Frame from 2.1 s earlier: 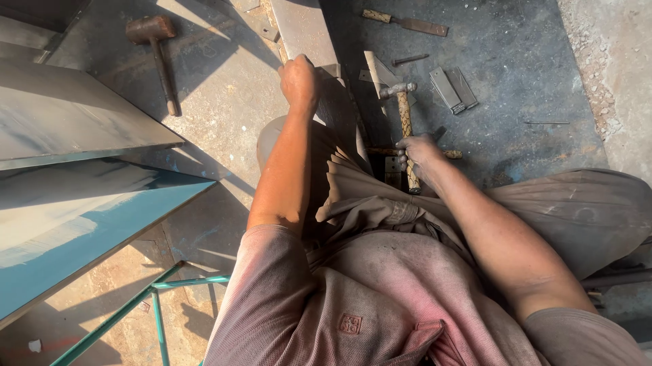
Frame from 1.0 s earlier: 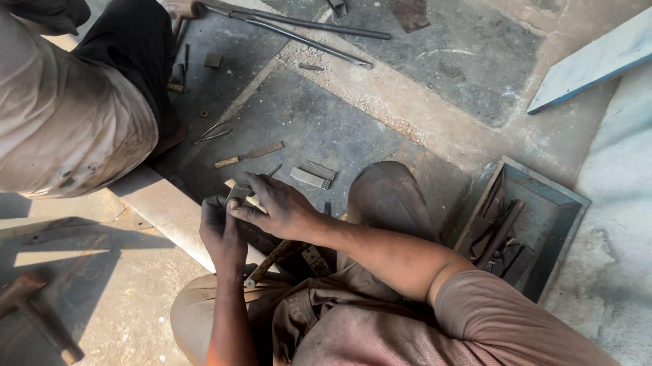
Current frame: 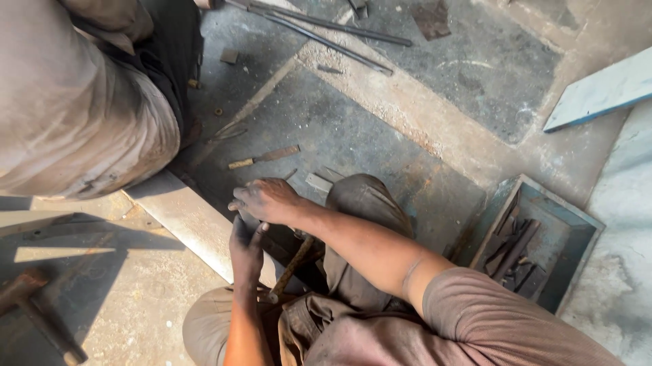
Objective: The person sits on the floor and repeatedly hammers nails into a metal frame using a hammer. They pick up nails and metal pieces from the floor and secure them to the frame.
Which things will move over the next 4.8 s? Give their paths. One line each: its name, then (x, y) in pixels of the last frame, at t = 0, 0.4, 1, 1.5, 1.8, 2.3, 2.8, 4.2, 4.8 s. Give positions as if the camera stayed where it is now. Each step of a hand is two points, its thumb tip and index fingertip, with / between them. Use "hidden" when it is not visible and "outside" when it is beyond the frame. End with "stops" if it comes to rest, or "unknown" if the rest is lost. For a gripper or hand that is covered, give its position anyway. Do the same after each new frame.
flat metal strip with bent end: (248, 215) (258, 206) (264, 206) (274, 204) (281, 202) (293, 210) (284, 212) (225, 233) (199, 259)
left hand: (265, 223)/(257, 211) (272, 217)/(267, 206) (276, 219)/(268, 217) (285, 224)/(274, 221) (290, 220)/(277, 220) (291, 217)/(287, 211) (296, 220)/(293, 214) (225, 235)/(222, 237) (197, 261)/(187, 266)
right hand: (232, 209)/(247, 201) (247, 193)/(260, 187) (257, 190)/(272, 188) (268, 187)/(278, 183) (278, 181)/(290, 183) (283, 186)/(288, 187) (284, 208)/(280, 206) (220, 234)/(226, 214) (265, 266)/(274, 248)

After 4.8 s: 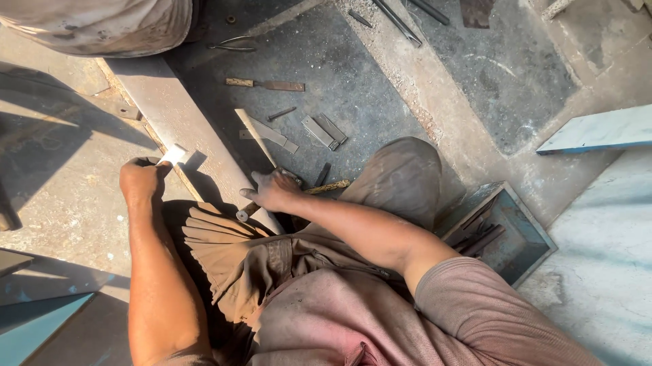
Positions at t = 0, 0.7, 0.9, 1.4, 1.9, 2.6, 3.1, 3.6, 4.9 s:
ball-peen hammer with patterned wooden handle: (263, 199) (276, 166) (264, 159) (251, 166) (251, 161) (277, 150) (256, 161) (269, 166) (282, 204)
flat metal strip with bent end: (171, 157) (199, 153) (200, 155) (198, 156) (197, 155) (209, 147) (205, 151) (186, 148) (289, 147)
left hand: (169, 157)/(157, 159) (197, 157)/(177, 159) (195, 156)/(180, 159) (194, 155)/(178, 158) (186, 152)/(169, 155) (207, 159)/(185, 148) (196, 156)/(170, 163) (176, 153)/(157, 164) (257, 133)/(281, 142)
right hand: (240, 183)/(252, 171) (283, 193)/(278, 154) (268, 178)/(271, 146) (278, 190)/(285, 179) (269, 180)/(281, 173) (281, 168)/(292, 171) (271, 182)/(286, 185) (275, 198)/(287, 202) (306, 160)/(302, 162)

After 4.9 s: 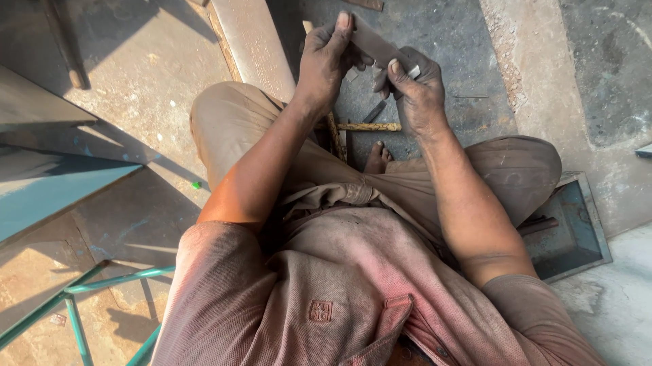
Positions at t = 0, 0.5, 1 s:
flat metal strip with bent end: (375, 45) (388, 69) (405, 62)
right hand: (391, 65)/(384, 68) (395, 61)/(393, 63) (403, 45)/(406, 46)

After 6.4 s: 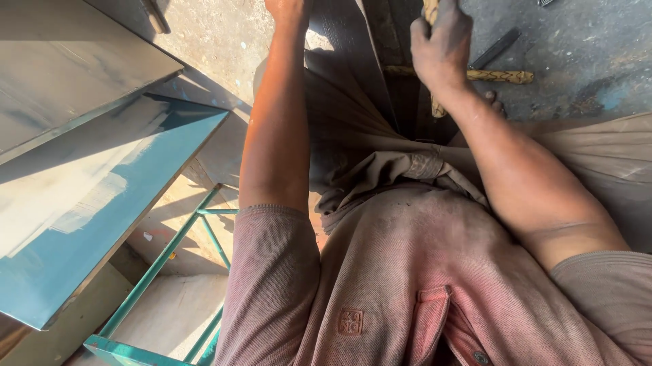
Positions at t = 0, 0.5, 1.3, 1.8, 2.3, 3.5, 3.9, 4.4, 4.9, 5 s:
ball-peen hammer with patterned wooden handle: (433, 20) (445, 31) (453, 16) outside (406, 18) outside outside outside outside outside
right hand: (421, 21)/(428, 16) (433, 4)/(446, 0) (440, 4)/(447, 6) (423, 5)/outside (405, 36)/(413, 28) outside (434, 2)/outside outside outside outside

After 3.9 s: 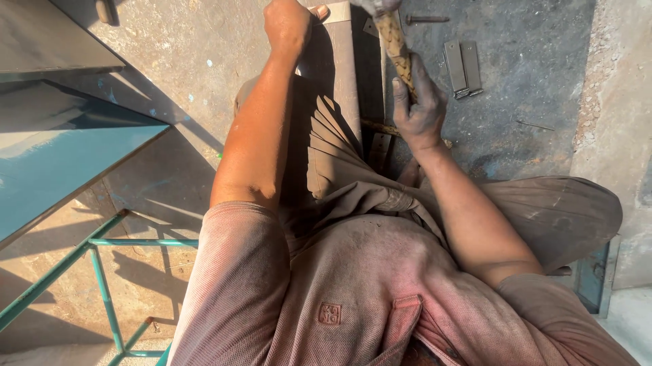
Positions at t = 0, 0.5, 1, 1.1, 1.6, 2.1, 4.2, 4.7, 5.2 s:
ball-peen hammer with patterned wooden handle: (397, 51) (391, 39) (388, 38) (395, 34) (390, 34) (395, 89) (391, 69) (383, 72) (399, 86)
left hand: (315, 6)/(294, 3) (318, 3)/(294, 4) (328, 1)/(297, 6) (329, 1)/(298, 5) outside outside unknown
right hand: (397, 76)/(411, 50) (391, 65)/(404, 40) (395, 69)/(408, 44) (396, 73)/(409, 48) (392, 68)/(405, 48) (386, 87)/(380, 86) (385, 75)/(394, 52) (380, 87)/(391, 67) (382, 93)/(386, 103)

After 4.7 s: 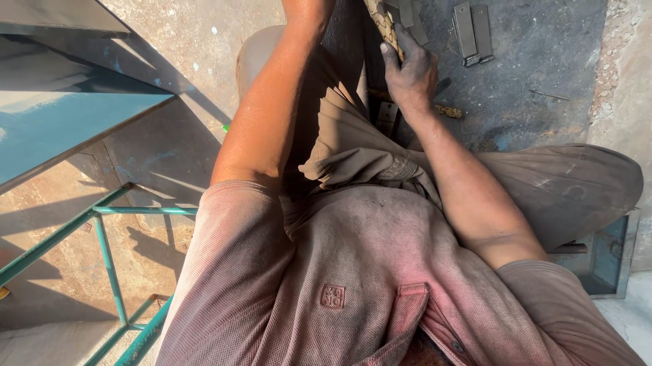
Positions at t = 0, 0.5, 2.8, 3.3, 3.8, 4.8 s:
ball-peen hammer with patterned wooden handle: (386, 27) (404, 49) (390, 89) stops
flat metal strip with bent end: hidden hidden (424, 7) outside outside outside
right hand: (382, 44)/(395, 24) (386, 58)/(390, 69) (415, 25)/(424, 16) unknown

